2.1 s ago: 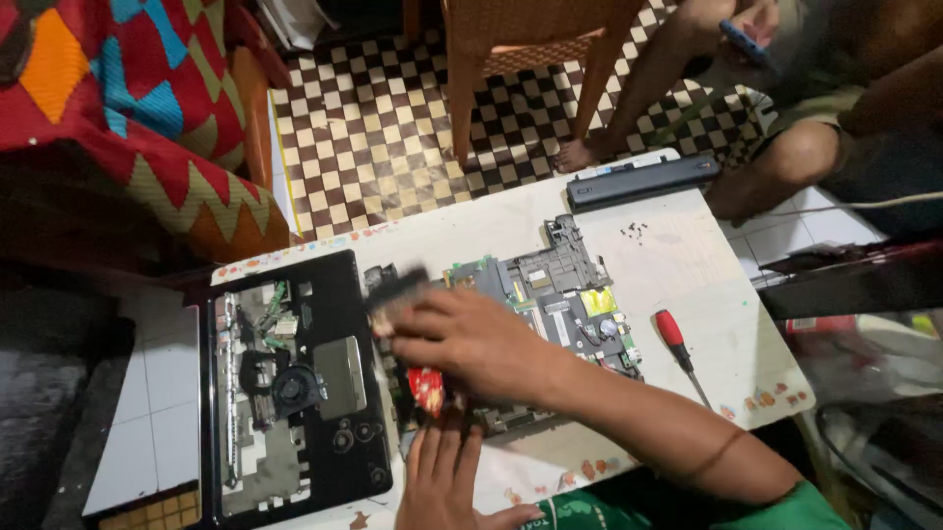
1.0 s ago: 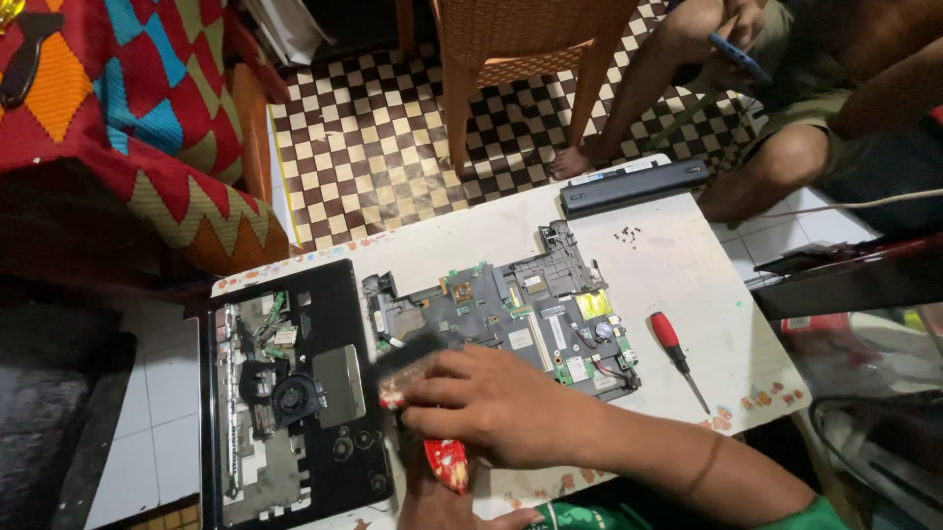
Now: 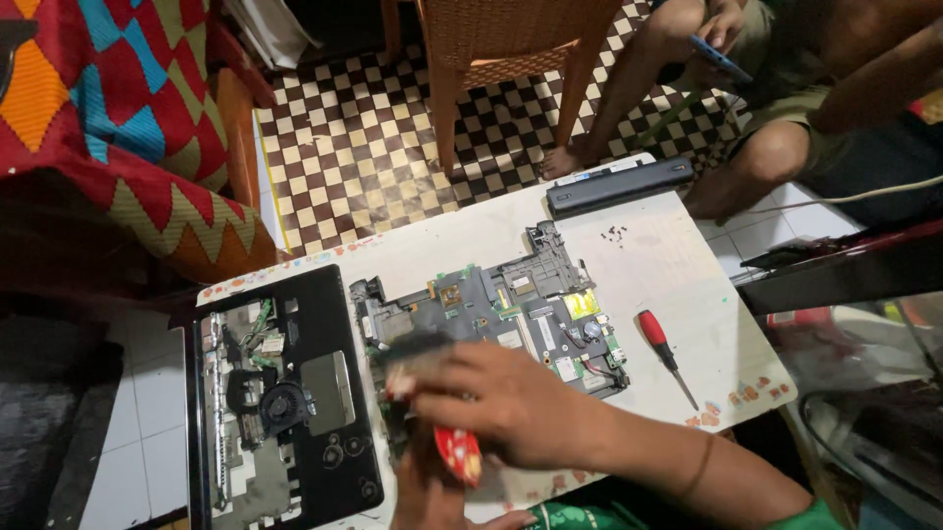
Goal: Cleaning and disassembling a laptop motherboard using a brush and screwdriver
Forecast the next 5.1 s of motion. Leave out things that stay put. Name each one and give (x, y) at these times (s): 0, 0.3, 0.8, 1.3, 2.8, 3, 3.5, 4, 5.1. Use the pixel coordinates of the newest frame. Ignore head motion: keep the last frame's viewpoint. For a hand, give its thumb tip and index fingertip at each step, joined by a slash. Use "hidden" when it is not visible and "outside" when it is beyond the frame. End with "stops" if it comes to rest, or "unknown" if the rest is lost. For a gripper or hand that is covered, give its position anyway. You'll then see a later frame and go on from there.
red-handled paintbrush: (438, 405) (455, 426) (500, 334) (535, 390) (603, 235) (605, 220) (615, 231) (603, 226) (585, 252)
left hand: (529, 522)/(463, 415) (532, 520)/(469, 427) (541, 521)/(475, 430) stops
right hand: (439, 432)/(418, 407) (463, 427)/(440, 416) (506, 376)/(485, 348) (544, 426)/(526, 394) (600, 235)/(596, 227) (606, 213)/(599, 221) (622, 203)/(620, 214) (600, 224)/(597, 226) (582, 257)/(576, 246)

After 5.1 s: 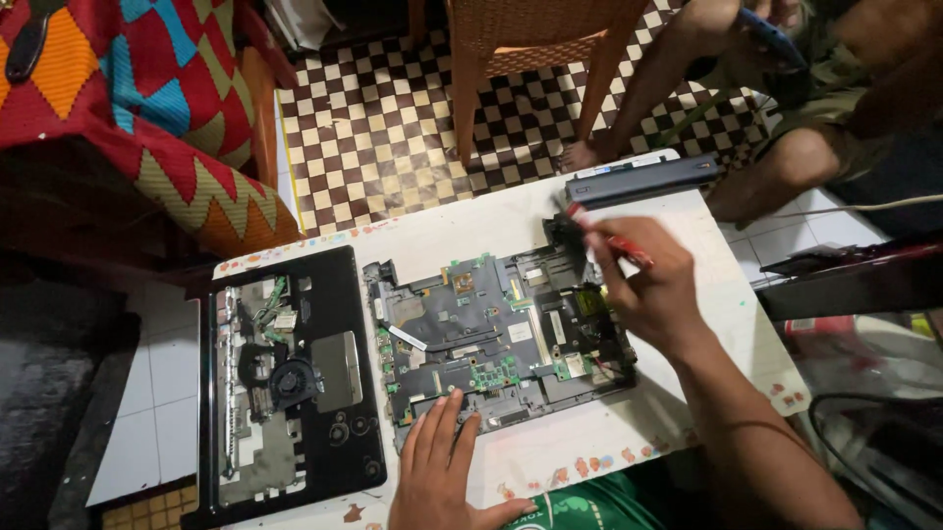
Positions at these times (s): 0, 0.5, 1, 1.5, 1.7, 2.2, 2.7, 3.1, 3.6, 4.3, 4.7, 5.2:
red-handled paintbrush: (595, 240) (615, 224) (612, 229) (599, 267) (579, 264) (564, 291) (539, 355) (540, 366) (531, 301) (454, 326) (408, 288) (428, 268)
right hand: (593, 244)/(587, 233) (611, 224)/(608, 215) (615, 232)/(613, 228) (598, 258)/(593, 252) (581, 270)/(574, 259) (567, 299)/(559, 286) (547, 347)/(538, 349) (551, 355)/(541, 351) (532, 322)/(522, 302) (488, 332)/(438, 307) (427, 301)/(406, 282) (412, 291)/(413, 274)

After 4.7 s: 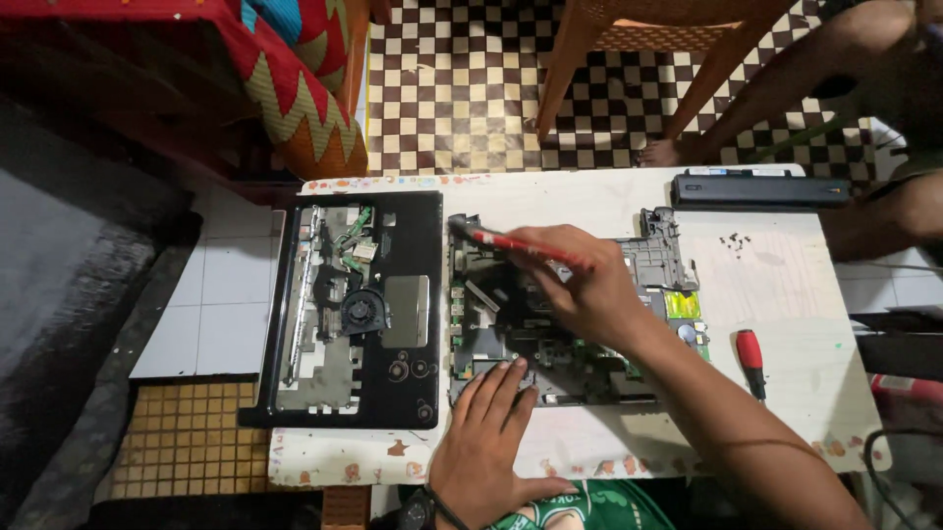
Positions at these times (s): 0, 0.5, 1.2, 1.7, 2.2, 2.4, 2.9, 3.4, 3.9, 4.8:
red-handled paintbrush: (508, 244) (529, 229) (533, 242) (578, 232) (830, 303) (831, 334) (798, 360) (799, 368) (795, 365) (803, 350)
left hand: (578, 490)/(535, 385) (577, 488)/(536, 384) (576, 487)/(535, 387) (577, 486)/(537, 390) (572, 488)/(536, 387) (572, 487)/(538, 385) (573, 490)/(538, 390) (573, 491)/(537, 391) (572, 493)/(537, 389) (532, 413)/(536, 307)
right hand: (523, 262)/(508, 238) (510, 249)/(511, 232) (521, 260)/(517, 231) (576, 240)/(568, 222) (811, 306)/(827, 277) (819, 329)/(830, 302) (791, 380)/(791, 346) (804, 402)/(794, 358) (814, 403)/(802, 358) (722, 372)/(733, 341)

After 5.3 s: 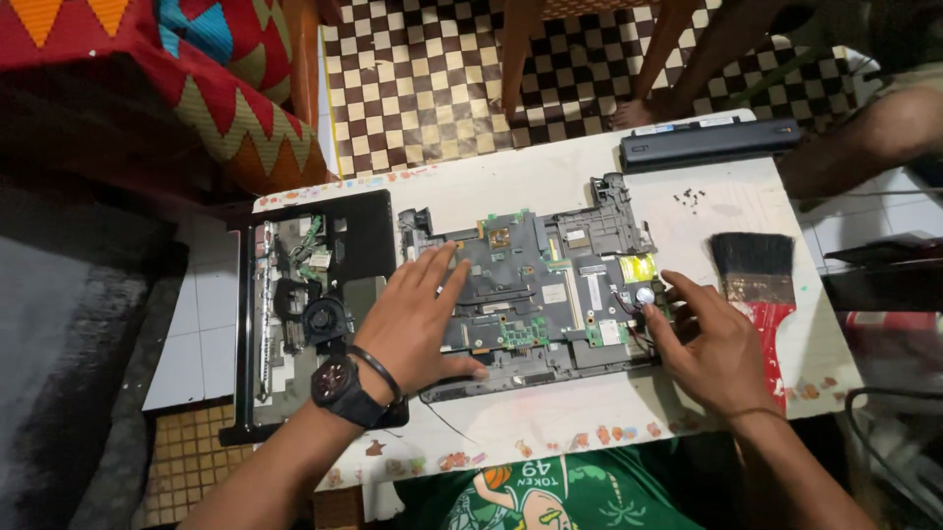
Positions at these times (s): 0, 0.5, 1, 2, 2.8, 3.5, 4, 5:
laptop motherboard: (523, 289) (524, 291) (524, 287) (540, 308) (519, 313) (500, 293) (495, 294) (512, 272)
left hand: (477, 380)/(466, 267) (478, 377)/(475, 245) (474, 365)/(491, 241) (496, 389)/(499, 246) (400, 328)/(417, 309) (383, 327)/(398, 306) (378, 326)/(386, 302) (396, 309)/(411, 294)
right hand: (650, 314)/(664, 277) (650, 303)/(662, 269) (657, 300)/(668, 270) (700, 279)/(689, 298) (688, 272)/(675, 264) (737, 326)/(788, 285) (745, 322)/(782, 285) (744, 326)/(782, 293)

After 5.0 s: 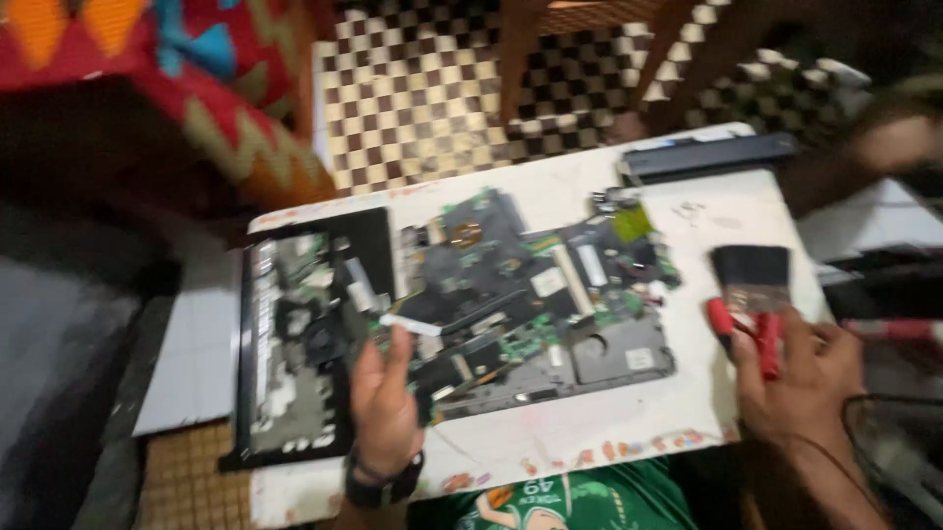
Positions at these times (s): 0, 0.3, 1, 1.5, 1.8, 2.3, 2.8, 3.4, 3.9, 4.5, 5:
red and black screwdriver: (725, 328) (726, 335) (743, 332) (695, 343) (664, 330) (635, 326) (629, 328) (628, 325) (612, 321) (612, 319) (596, 315)
laptop motherboard: (511, 291) (566, 277) (553, 286) (544, 311) (545, 312) (529, 319) (522, 310) (524, 308) (504, 298) stops
left hand: (395, 331)/(409, 314) (398, 330)/(407, 311) (404, 335)/(410, 309) (436, 333)/(451, 328) (445, 329)/(458, 327) (435, 332)/(424, 319) (457, 323)/(435, 330) (473, 329)/(415, 299) (477, 328)/(419, 300) (479, 328)/(423, 301) (490, 333)/(455, 299)
right hand: (742, 340)/(780, 307) (716, 343)/(739, 328) (732, 338)/(749, 336) (695, 349)/(702, 342) (673, 334)/(681, 322) (639, 330)/(648, 320) (636, 329)/(644, 320) (631, 324)/(636, 311) (604, 321)/(609, 310) (599, 320)/(605, 307) (578, 326)/(581, 315)

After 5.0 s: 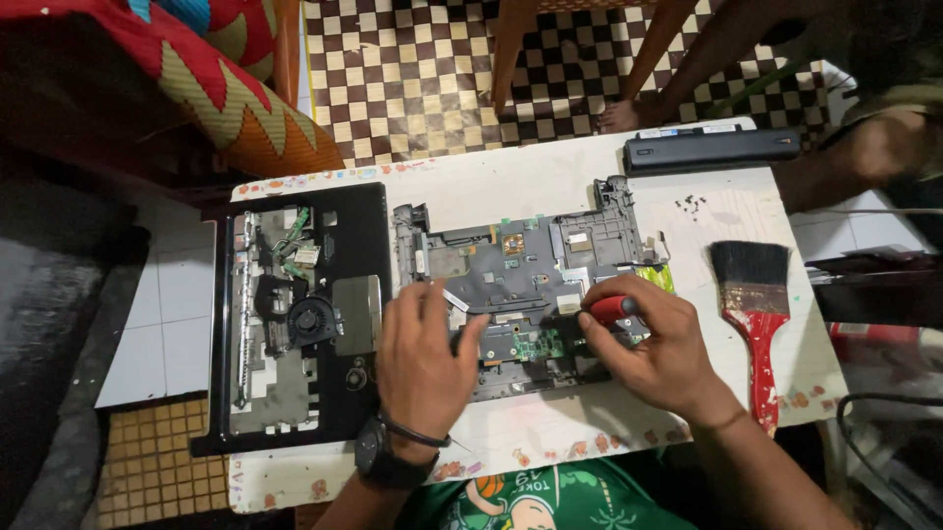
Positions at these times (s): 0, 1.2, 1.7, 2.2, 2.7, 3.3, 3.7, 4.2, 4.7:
red and black screwdriver: (606, 309) (584, 313) stops
left hand: (489, 323)/(455, 286) (522, 324)/(554, 318) (519, 322)/(551, 316) (518, 324)/(556, 312) (556, 323)/(562, 312) (568, 312)/(554, 322) (571, 321)/(568, 319) (573, 325)/(566, 315) (576, 325)/(579, 308)
right hand: (584, 319)/(588, 308) (569, 312)/(570, 303) (567, 311)/(569, 301) (584, 309)/(570, 299) (599, 329)/(550, 299) (590, 330)/(554, 308) (581, 328)/(562, 304) (586, 329)/(557, 312) (584, 320)/(566, 298)

